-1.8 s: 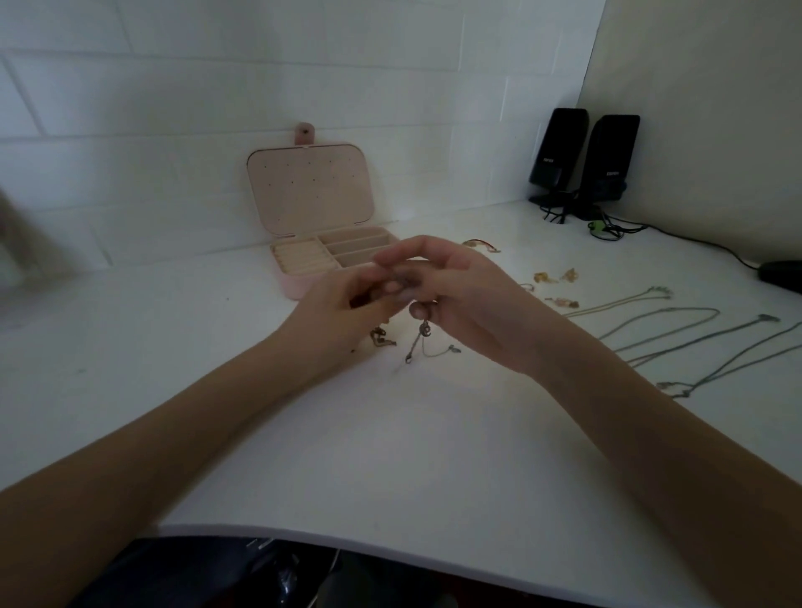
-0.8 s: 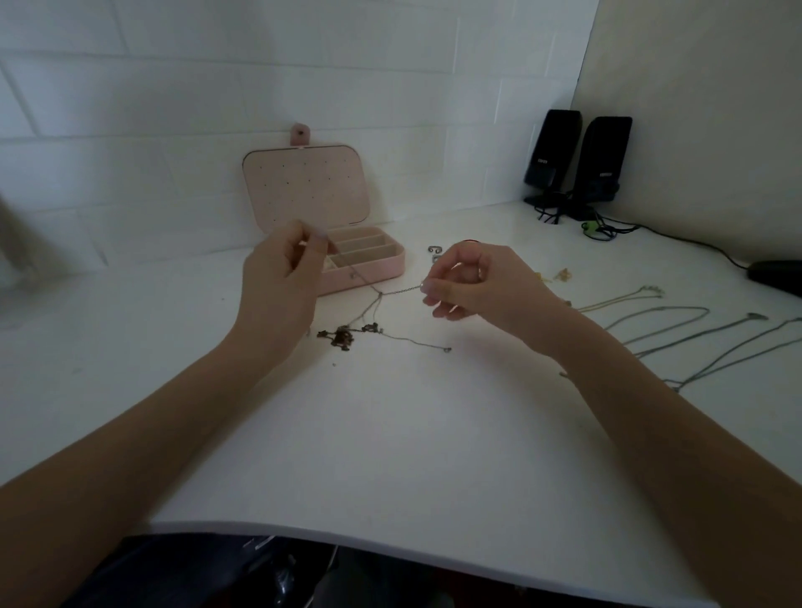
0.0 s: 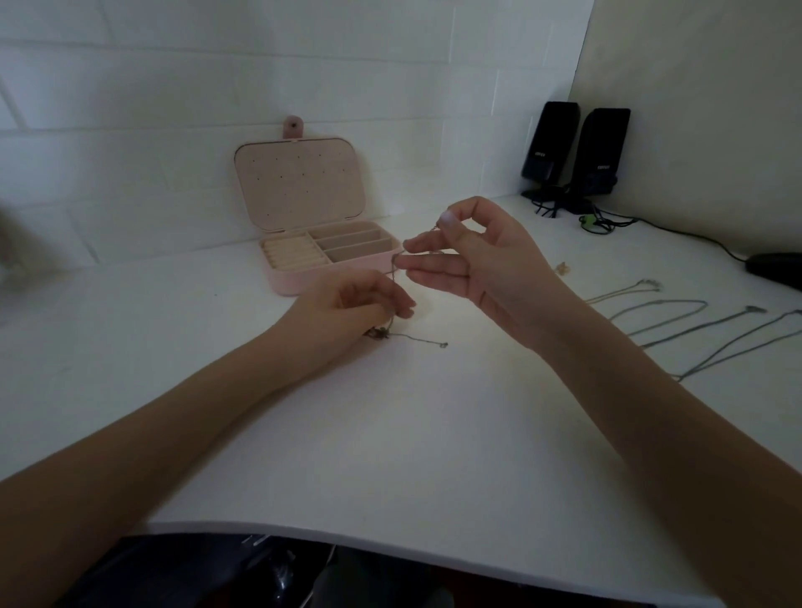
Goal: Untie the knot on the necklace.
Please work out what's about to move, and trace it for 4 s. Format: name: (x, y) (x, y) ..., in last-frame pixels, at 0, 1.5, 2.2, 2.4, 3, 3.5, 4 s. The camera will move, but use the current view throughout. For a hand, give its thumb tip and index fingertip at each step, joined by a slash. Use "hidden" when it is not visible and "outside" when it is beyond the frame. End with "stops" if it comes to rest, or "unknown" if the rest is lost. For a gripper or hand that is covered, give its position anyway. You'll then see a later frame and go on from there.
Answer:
thin silver pendant necklace: (393, 273) (367, 307) (352, 251) (349, 274) (400, 268) (407, 265) (395, 295)
tangled dark chain necklaces: (378, 332) (350, 330) (380, 333) (398, 336) stops
left hand: (390, 310)/(410, 307) (372, 269)/(364, 276) (267, 221)/(267, 226) (247, 219)/(246, 224) (421, 308)/(415, 314) (402, 311)/(401, 306) (348, 278)/(364, 286)
right hand: (441, 214)/(444, 226) (362, 303)/(369, 290) (424, 237)/(411, 252) (441, 234)/(426, 234) (428, 258)/(393, 224) (439, 233)/(412, 197) (464, 209)/(458, 185)

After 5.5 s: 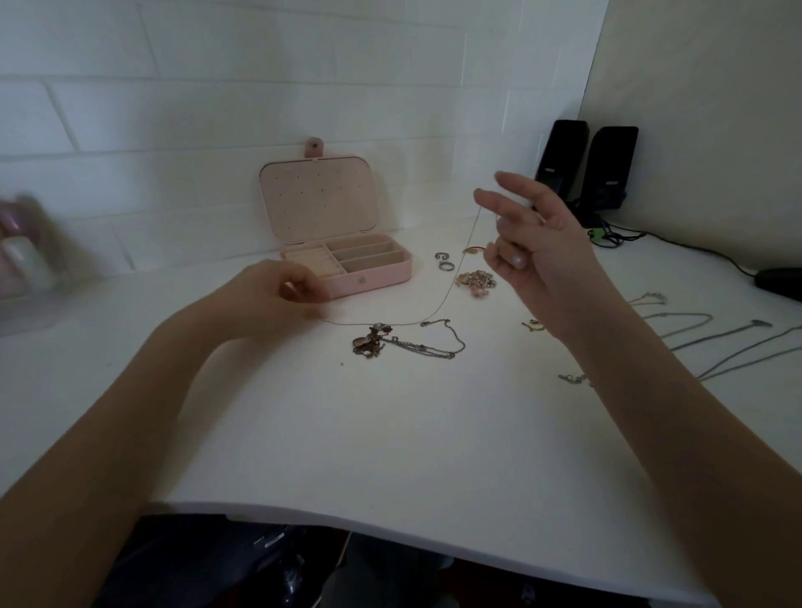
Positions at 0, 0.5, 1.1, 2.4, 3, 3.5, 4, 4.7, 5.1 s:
thin silver pendant necklace: (414, 322) (408, 324) (369, 317) (442, 286) (443, 271) (681, 316) outside (799, 405) outside
left hand: (338, 317)/(327, 302) (315, 306)/(305, 308) (291, 235)/(292, 238) (374, 192)/(376, 182) (429, 152)/(410, 140) (579, 340)/(602, 349) (773, 398)/(765, 402) (767, 401)/(764, 405) (758, 410)/(756, 373)
right hand: (493, 233)/(491, 185) (479, 240)/(476, 189) (476, 245)/(462, 206) (451, 210)/(420, 205) (434, 166)/(429, 177) (762, 258)/(739, 258) outside outside (751, 304)/(753, 277)

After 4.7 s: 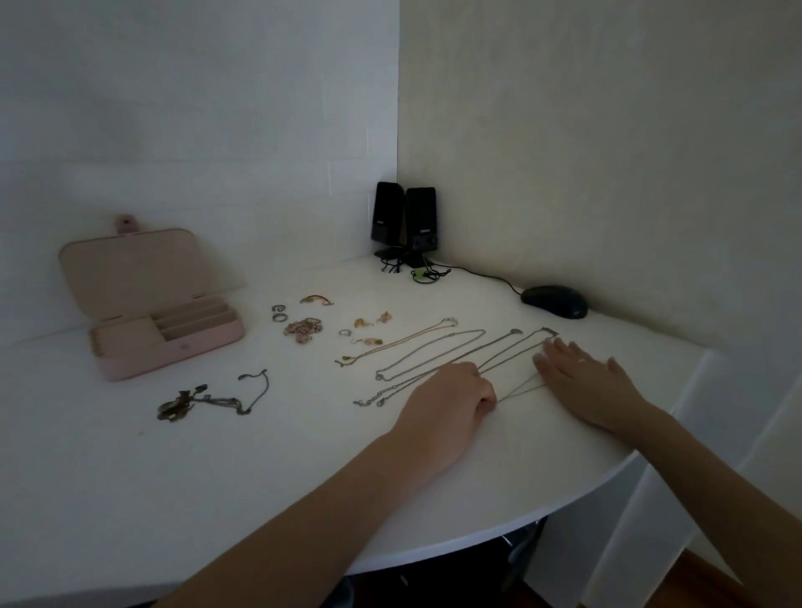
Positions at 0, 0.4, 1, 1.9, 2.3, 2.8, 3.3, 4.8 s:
thin silver pendant necklace: (521, 390) (564, 375) (484, 405) stops
tangled dark chain necklaces: (205, 401) (205, 401) (198, 390) (177, 387) (195, 385) (206, 392) (219, 385) (184, 384)
left hand: (491, 392)/(496, 395) (472, 401)/(479, 373) (184, 389)/(202, 399) (180, 365)/(175, 358) (186, 367)/(202, 355) (191, 365)/(199, 369) (116, 325)/(121, 328) (178, 358)/(168, 340)
right hand: (540, 359)/(546, 338) (478, 322)/(486, 301) (202, 390)/(200, 387) (176, 375)/(178, 369) (192, 353)/(191, 353) (249, 314)/(248, 318) (285, 289)/(288, 294) (174, 368)/(175, 385)

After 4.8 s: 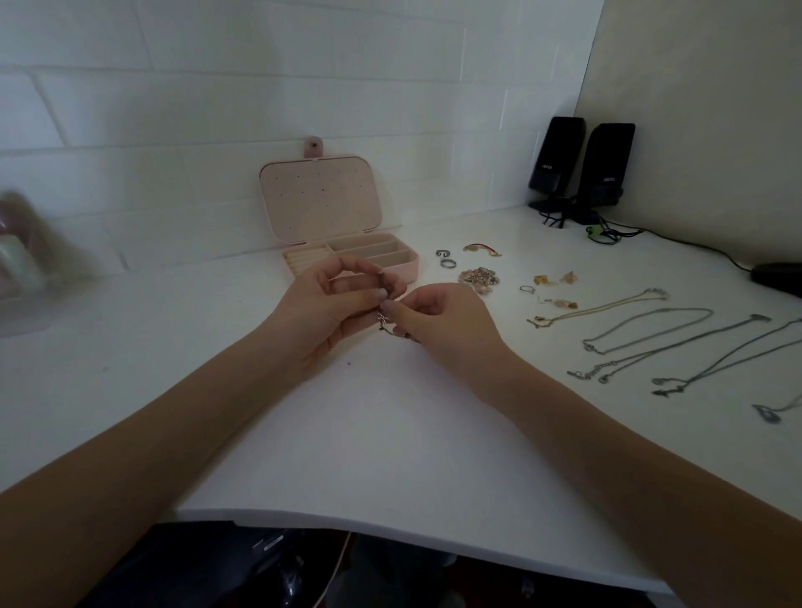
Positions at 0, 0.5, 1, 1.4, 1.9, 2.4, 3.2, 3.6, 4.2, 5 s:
tangled dark chain necklaces: (390, 321) (410, 326) (414, 326) (422, 336) (420, 330) (422, 329) (421, 328) (410, 333) stops
left hand: (385, 293)/(379, 272) (392, 305)/(382, 277) (372, 320)/(379, 318) (407, 310)/(408, 319) (340, 231)/(346, 283) (344, 230)/(409, 309) (400, 323)/(409, 340) (398, 316)/(401, 329) stops
right hand: (379, 302)/(382, 321) (415, 282)/(408, 287) (421, 255)/(413, 259) (402, 263)/(370, 253) (415, 261)/(400, 269) (429, 251)/(416, 261) (451, 280)/(444, 285) (408, 306)/(402, 310) (408, 311)/(399, 318) (408, 310)/(402, 311)

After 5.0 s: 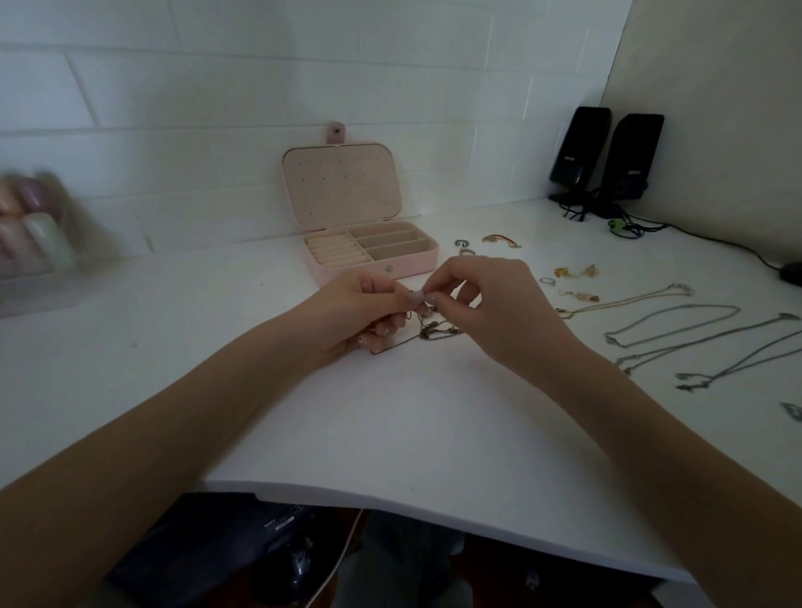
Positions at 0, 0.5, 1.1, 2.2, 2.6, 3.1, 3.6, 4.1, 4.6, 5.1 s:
left hand: (422, 299)/(426, 313) (425, 297)/(426, 317) (425, 297)/(424, 315) (423, 305)/(420, 305) (416, 294)/(422, 299) (421, 293)/(419, 303) (418, 297)/(418, 307) (406, 291)/(410, 302) (404, 276)/(402, 285) (405, 274)/(412, 285)
right hand: (430, 296)/(424, 297) (426, 299)/(426, 308) (428, 295)/(428, 301) (426, 305)/(430, 303) (435, 294)/(436, 294) (429, 295)/(433, 293) (429, 299)/(433, 297) (445, 283)/(447, 282) (444, 285)/(444, 281) (437, 272)/(434, 269)

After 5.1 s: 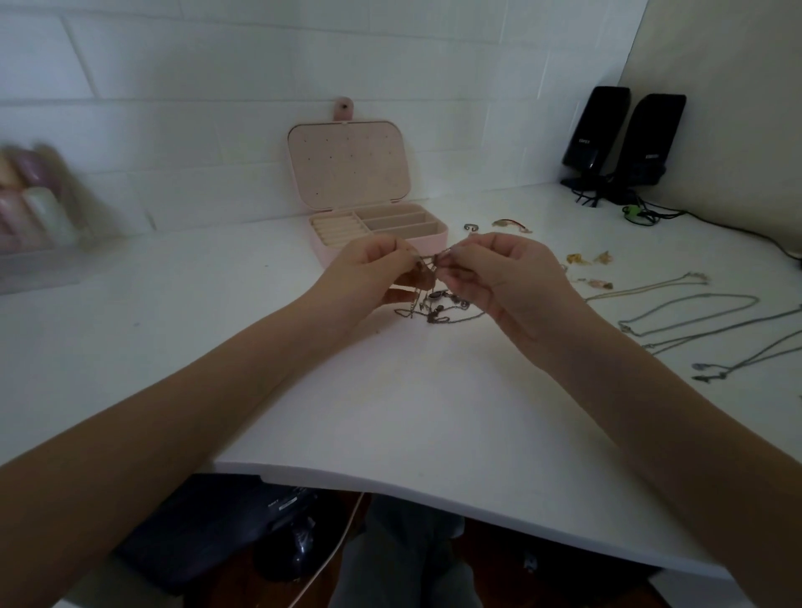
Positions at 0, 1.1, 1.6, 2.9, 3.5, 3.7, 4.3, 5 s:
left hand: (414, 257)/(422, 267) (393, 243)/(400, 244) (422, 252)/(434, 248) (419, 261)/(420, 269) (394, 206)/(391, 248) (410, 220)/(418, 282) (435, 275)/(434, 285) (415, 236)/(420, 243)
right hand: (448, 255)/(445, 252) (435, 255)/(439, 272) (446, 232)/(428, 248) (453, 220)/(440, 240) (464, 209)/(454, 229) (479, 201)/(465, 220) (487, 199)/(473, 219) (442, 238)/(443, 252)

